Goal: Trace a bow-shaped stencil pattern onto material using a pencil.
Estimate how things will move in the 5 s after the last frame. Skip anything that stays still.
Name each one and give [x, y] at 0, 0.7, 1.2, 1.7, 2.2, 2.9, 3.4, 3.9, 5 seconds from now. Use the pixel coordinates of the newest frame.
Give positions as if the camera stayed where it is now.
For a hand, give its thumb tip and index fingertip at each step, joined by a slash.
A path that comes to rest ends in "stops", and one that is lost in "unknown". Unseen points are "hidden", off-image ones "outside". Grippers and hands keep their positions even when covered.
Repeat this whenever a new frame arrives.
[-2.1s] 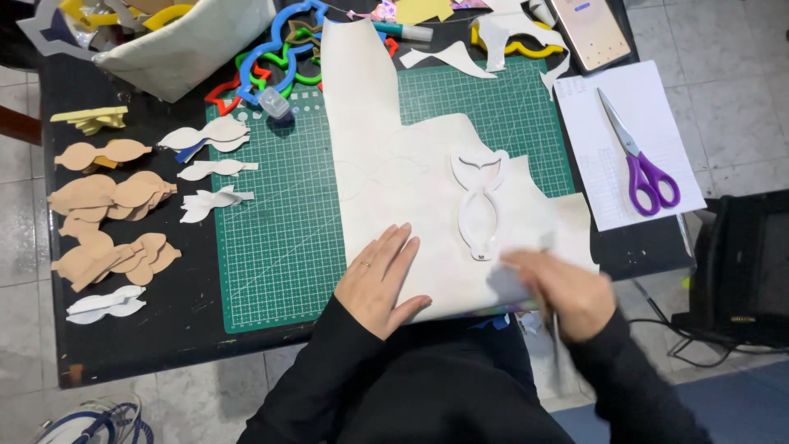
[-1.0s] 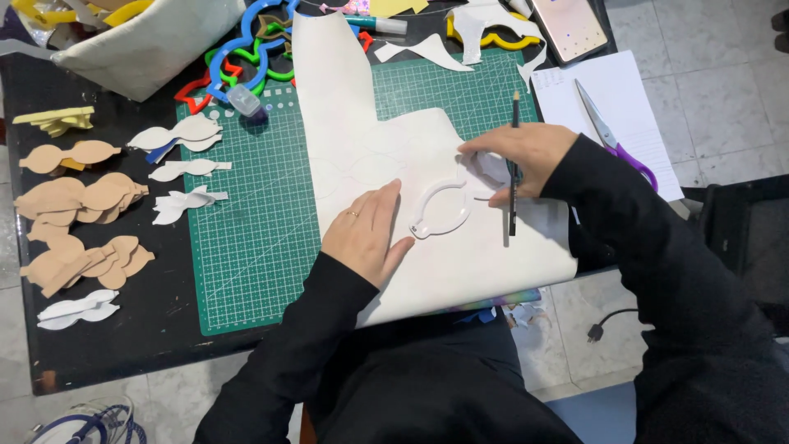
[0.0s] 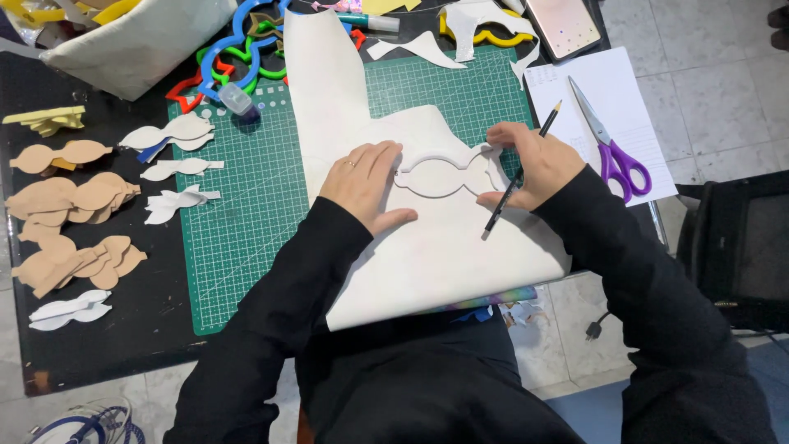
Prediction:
white bow-shaped stencil: [452, 175] [454, 165] [454, 168] [451, 162] stops
left hand: [414, 218]/[399, 147] [419, 186]/[403, 140] [419, 192]/[403, 137] [417, 184]/[405, 139] stops

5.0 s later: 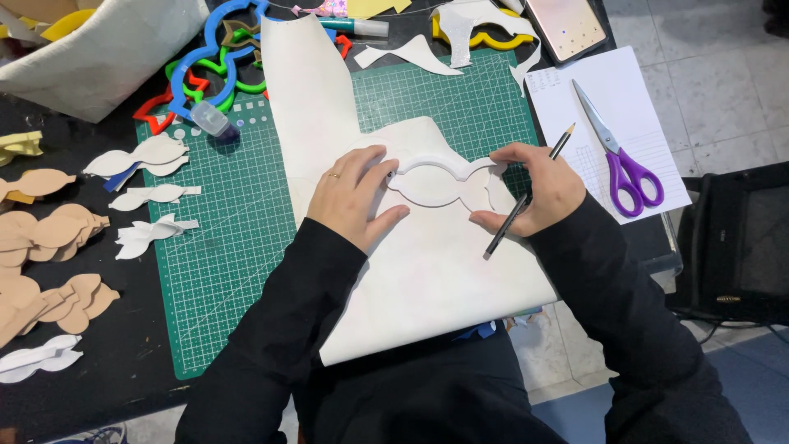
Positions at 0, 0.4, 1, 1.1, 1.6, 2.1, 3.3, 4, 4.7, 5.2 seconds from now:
white bow-shaped stencil: [448, 183] [448, 183] [450, 185] [449, 184] [445, 190] [443, 234] [385, 241] [358, 237] [352, 234] [351, 228]
black pencil: [529, 191] [529, 191] [530, 193] [530, 192] [528, 196] [524, 218] [452, 225] [434, 224] [430, 220] [431, 218]
left hand: [405, 209]/[394, 163] [405, 209]/[394, 163] [405, 210]/[394, 164] [406, 210]/[395, 162] [269, 218]/[237, 176] [359, 321]/[346, 292] [364, 317]/[310, 265] [328, 273]/[316, 204] [325, 266]/[311, 218] [322, 256]/[310, 214]
right hand: [479, 220]/[499, 156] [476, 218]/[499, 156] [478, 221]/[500, 158] [477, 219]/[502, 156] [473, 219]/[505, 171] [469, 249]/[493, 204] [415, 261]/[418, 195] [389, 258]/[394, 180] [386, 251]/[390, 179] [385, 248]/[394, 175]

